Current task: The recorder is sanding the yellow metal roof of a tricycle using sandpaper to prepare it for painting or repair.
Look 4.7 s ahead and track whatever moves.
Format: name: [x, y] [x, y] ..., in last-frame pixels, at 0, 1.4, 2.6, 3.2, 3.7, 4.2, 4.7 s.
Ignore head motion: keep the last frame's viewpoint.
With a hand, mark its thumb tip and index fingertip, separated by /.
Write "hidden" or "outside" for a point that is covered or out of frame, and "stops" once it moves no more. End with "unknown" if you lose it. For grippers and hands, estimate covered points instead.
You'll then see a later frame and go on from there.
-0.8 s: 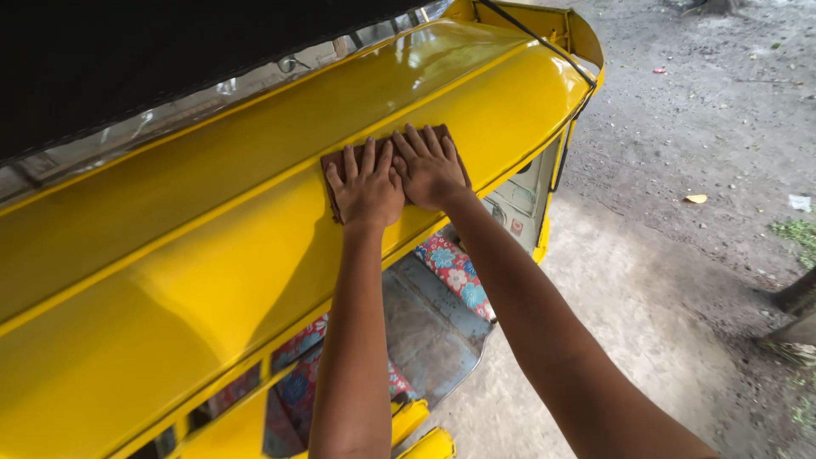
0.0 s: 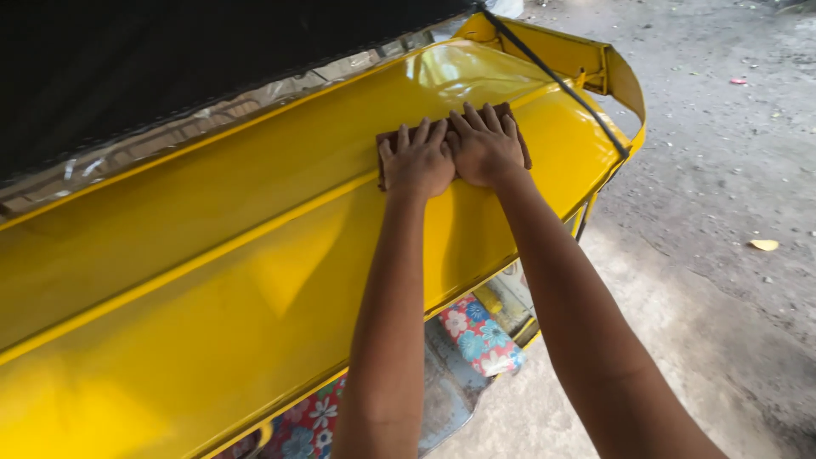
reddish-brown sanding pad: [453, 147] outside [544, 117] [512, 78] [532, 125] [561, 146] [509, 78]
left hand: [445, 145]/[441, 121] outside [545, 113]/[531, 87] [510, 69]/[498, 53] [530, 130]/[516, 104] [560, 148]/[547, 117] [511, 72]/[496, 56]
right hand: [447, 139]/[453, 108] outside [546, 104]/[541, 73] [510, 66]/[504, 49] [531, 121]/[524, 90] [563, 136]/[558, 101] [506, 77]/[497, 53]

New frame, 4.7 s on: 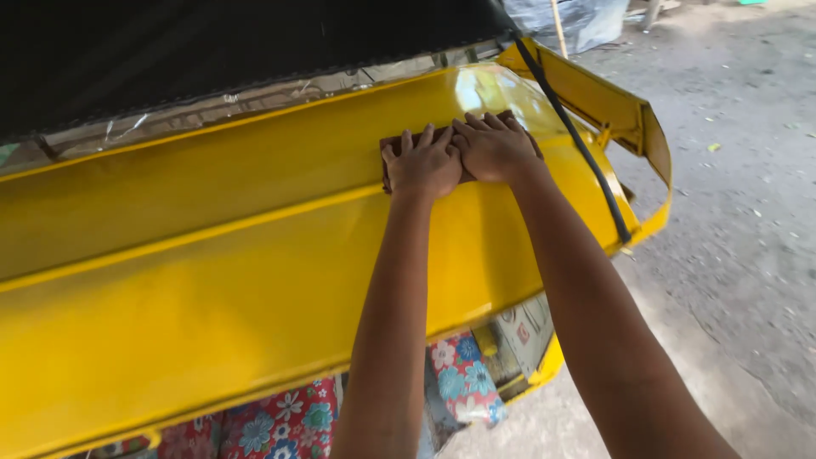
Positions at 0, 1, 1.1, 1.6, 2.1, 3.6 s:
reddish-brown sanding pad: [459, 152] [477, 249] [493, 251] [511, 159] [432, 151] [230, 201]
left hand: [452, 149]/[448, 126] [474, 253]/[470, 212] [490, 257]/[485, 214] [508, 155]/[502, 127] [423, 155]/[420, 130] [209, 204]/[211, 184]
right hand: [455, 150]/[457, 120] [477, 245]/[480, 200] [493, 247]/[497, 202] [510, 155]/[508, 127] [427, 159]/[422, 126] [215, 191]/[226, 170]

